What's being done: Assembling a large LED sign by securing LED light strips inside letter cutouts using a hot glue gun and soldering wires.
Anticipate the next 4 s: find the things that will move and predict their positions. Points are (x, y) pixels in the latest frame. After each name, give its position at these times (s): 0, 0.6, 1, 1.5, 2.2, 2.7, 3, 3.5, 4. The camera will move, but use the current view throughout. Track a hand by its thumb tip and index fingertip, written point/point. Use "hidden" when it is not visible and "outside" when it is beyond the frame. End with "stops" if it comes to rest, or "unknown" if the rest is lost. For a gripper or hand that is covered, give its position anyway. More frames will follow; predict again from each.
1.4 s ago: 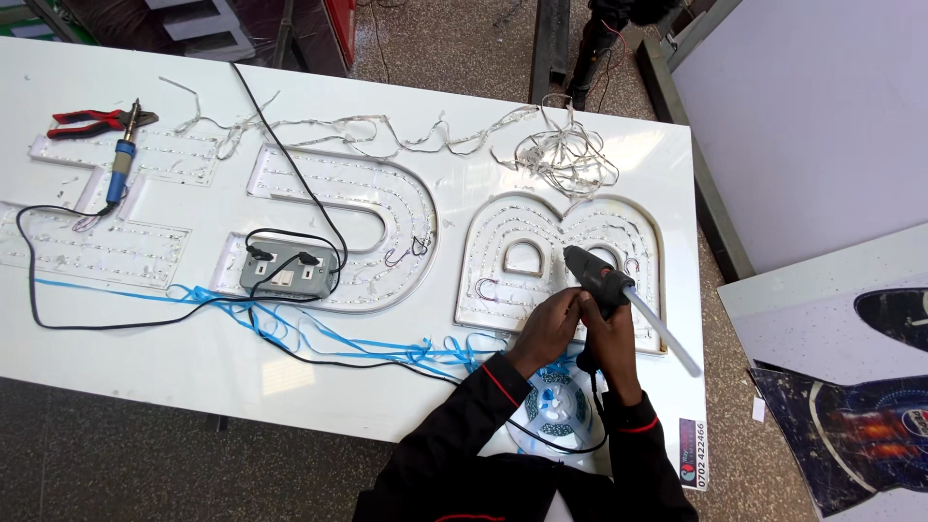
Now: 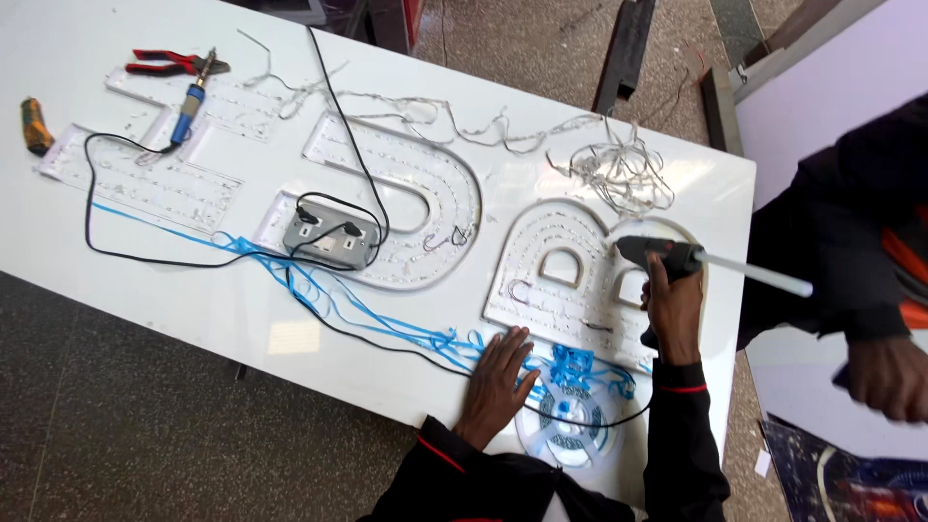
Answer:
black hot glue gun: (661, 257) (705, 284) (806, 313) (755, 332) (751, 327) (723, 339) (719, 343) (737, 353) (740, 339)
right hand: (653, 253)/(660, 260) (702, 289)/(685, 291) (799, 320)/(782, 312) (761, 334)/(741, 329) (749, 331)/(729, 331) (707, 357)/(692, 349) (705, 357)/(695, 354) (708, 369)/(700, 355) (748, 337)/(726, 343)

